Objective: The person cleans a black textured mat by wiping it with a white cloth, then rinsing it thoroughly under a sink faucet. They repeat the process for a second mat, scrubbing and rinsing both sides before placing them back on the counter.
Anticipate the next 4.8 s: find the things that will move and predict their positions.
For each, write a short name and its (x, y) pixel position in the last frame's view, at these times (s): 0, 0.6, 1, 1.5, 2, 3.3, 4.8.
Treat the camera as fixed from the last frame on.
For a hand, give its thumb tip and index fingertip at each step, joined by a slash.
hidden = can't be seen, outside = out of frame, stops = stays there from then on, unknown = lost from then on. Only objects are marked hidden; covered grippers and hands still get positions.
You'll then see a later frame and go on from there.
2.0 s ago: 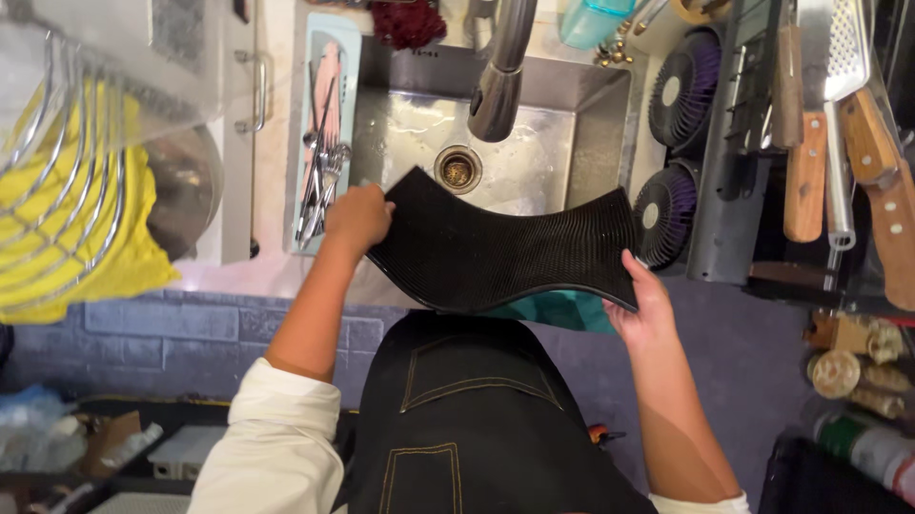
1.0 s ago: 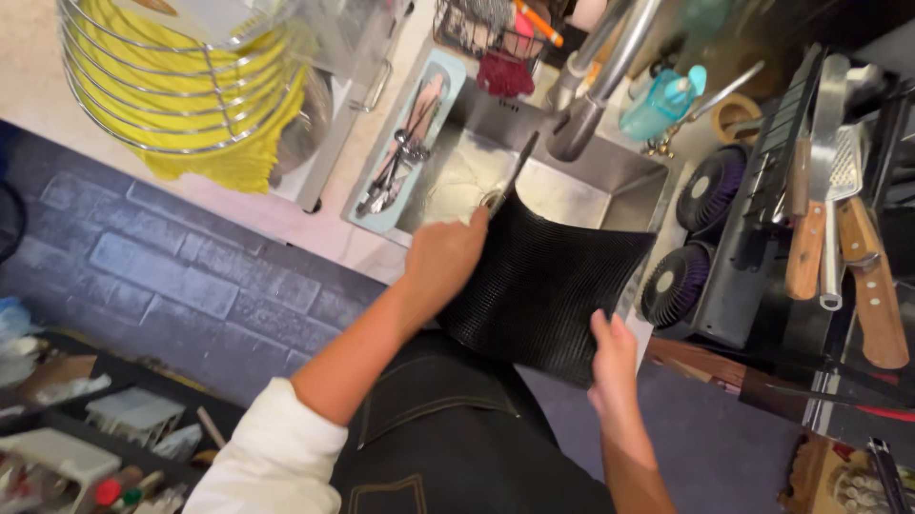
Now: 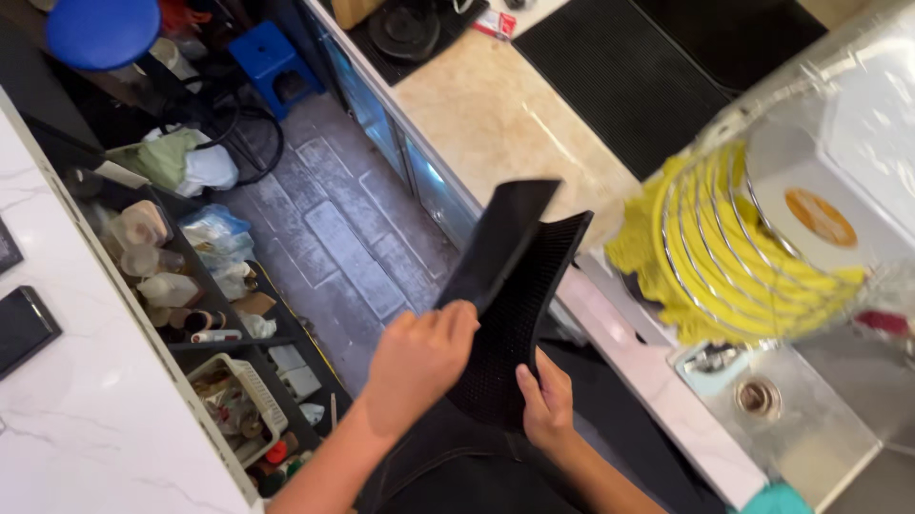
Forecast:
black textured rubber mat: (512, 293) (519, 150) (523, 138) (540, 140) (544, 136) (556, 67) (556, 67)
left hand: (473, 321)/(457, 324) (453, 67)/(444, 67) (451, 76)/(447, 80) (459, 82)/(456, 86) (462, 79)/(460, 83) (397, 28)/(411, 22) outside
right hand: (521, 368)/(515, 342) (571, 215)/(576, 209) (544, 249)/(554, 254) (543, 259)/(548, 266) (554, 257)/(551, 263) (461, 94)/(464, 92) outside

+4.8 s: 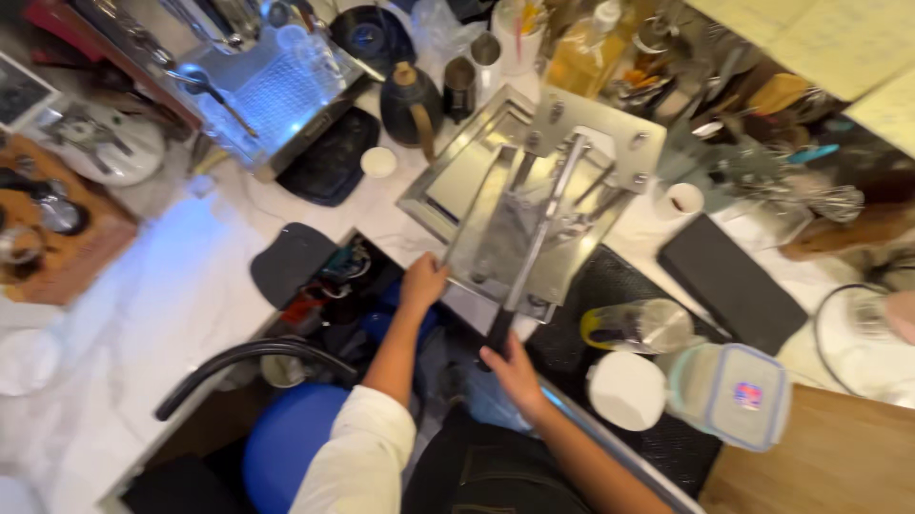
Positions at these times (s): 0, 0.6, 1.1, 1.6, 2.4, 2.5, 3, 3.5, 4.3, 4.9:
metal lever press with black handle: (540, 214) (536, 211) (531, 281) outside outside outside outside outside outside outside
left hand: (446, 268)/(435, 270) (463, 250)/(468, 246) (492, 322)/(495, 289) outside outside outside outside outside outside outside
right hand: (484, 349)/(491, 324) (502, 312)/(518, 292) (542, 408)/(553, 389) outside outside outside outside outside outside outside

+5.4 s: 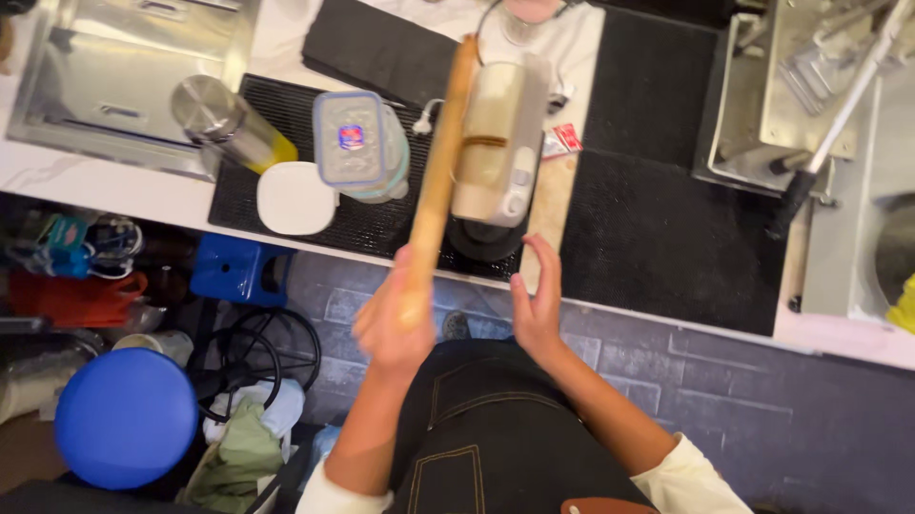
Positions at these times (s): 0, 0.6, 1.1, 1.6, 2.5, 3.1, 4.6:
wooden cutting board: (437, 178) (602, 432) outside (872, 70) (819, 52) stops
white electric hand mixer: (500, 140) (500, 140) (500, 140) (500, 140) (500, 140) (515, 133) (616, 246)
black mixer stand with round base: (483, 236) (483, 236) (483, 236) (483, 236) (483, 236) (460, 226) (513, 222)
left hand: (419, 289)/(397, 276) outside/(558, 488) (817, 180)/(840, 142) (875, 101)/(909, 57) (449, 289)/(444, 278) (434, 220)/(451, 214) (480, 233)/(472, 217)
right hand: (516, 274)/(532, 240) (559, 361)/(551, 357) (677, 382)/(670, 382) (684, 390)/(674, 387) (587, 218)/(567, 189) (512, 168)/(550, 112) (644, 303)/(656, 236)

